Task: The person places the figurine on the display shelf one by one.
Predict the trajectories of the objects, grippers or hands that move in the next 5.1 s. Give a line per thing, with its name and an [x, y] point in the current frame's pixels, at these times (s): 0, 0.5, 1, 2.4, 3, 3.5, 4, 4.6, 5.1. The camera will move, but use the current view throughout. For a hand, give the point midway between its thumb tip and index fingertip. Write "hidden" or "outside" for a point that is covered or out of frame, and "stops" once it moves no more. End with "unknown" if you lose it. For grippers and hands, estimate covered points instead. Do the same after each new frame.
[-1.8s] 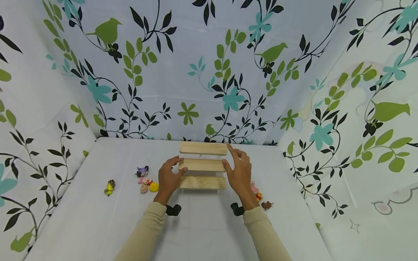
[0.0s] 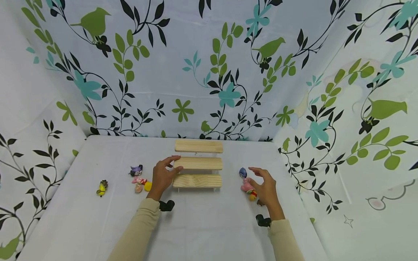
pink figurine with green and white hat: [246, 186] [246, 186] [249, 186] [247, 181] [247, 176] [245, 165] [238, 152] [228, 143] [219, 141]
right hand: [245, 174] [244, 183] [243, 187] [242, 180] [243, 175] [241, 164] [234, 151] [224, 142] [215, 139]

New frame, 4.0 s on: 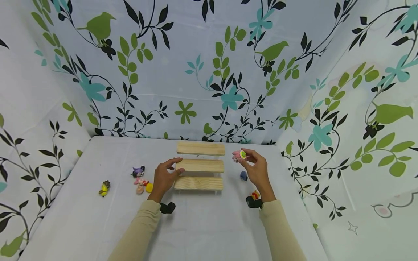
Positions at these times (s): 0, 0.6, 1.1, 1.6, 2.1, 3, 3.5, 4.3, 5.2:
pink figurine with green and white hat: [240, 155] [230, 146] [221, 144] stops
right hand: [236, 154] [226, 145] [217, 141] [214, 143] [214, 142] [221, 141] [232, 147] [238, 165] [239, 172]

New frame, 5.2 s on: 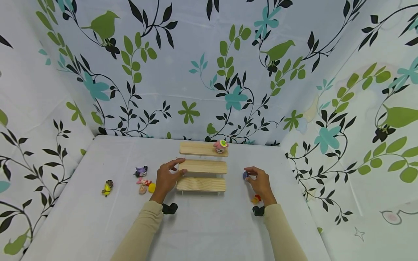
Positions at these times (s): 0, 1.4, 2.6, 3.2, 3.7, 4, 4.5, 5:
small blue figurine: [246, 175] [245, 174] [243, 162] [237, 159] [230, 162] [226, 163] [223, 163] [222, 164]
right hand: [242, 173] [240, 173] [238, 161] [232, 158] [225, 161] [222, 161] [219, 162] [218, 162]

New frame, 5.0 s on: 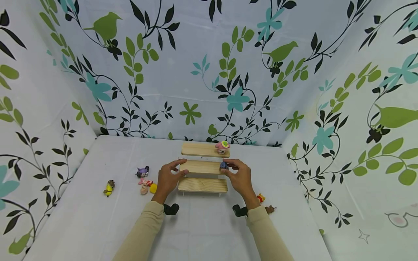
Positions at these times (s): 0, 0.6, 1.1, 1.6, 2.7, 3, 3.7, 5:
right hand: [219, 164] [218, 165] [218, 165] [218, 165] [224, 164] [228, 166] [238, 172] [255, 186]

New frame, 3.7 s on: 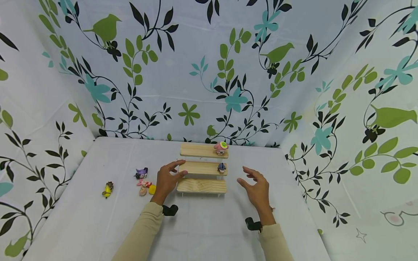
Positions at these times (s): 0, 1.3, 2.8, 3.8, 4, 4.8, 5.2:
yellow bear figurine in red shirt: [258, 199] [258, 199] [256, 202] [257, 205] [256, 201] [238, 187] [231, 183]
right hand: [237, 173] [254, 187] [253, 196] [252, 205] [251, 201] [233, 187] [226, 183]

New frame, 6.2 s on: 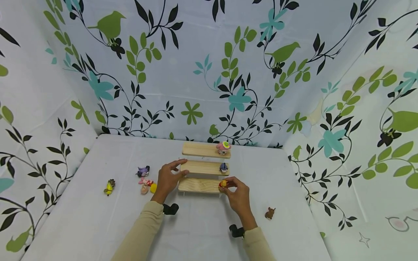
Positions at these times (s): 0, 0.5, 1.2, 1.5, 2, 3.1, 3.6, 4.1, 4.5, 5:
small brown animal figurine: [270, 213] [270, 213] [270, 213] [270, 213] [270, 213] [270, 213] [269, 213] [269, 208] [262, 206] [263, 206]
right hand: [218, 184] [218, 183] [223, 184] [229, 184] [241, 188] [265, 199] [266, 204] [260, 201] [268, 201] [263, 202]

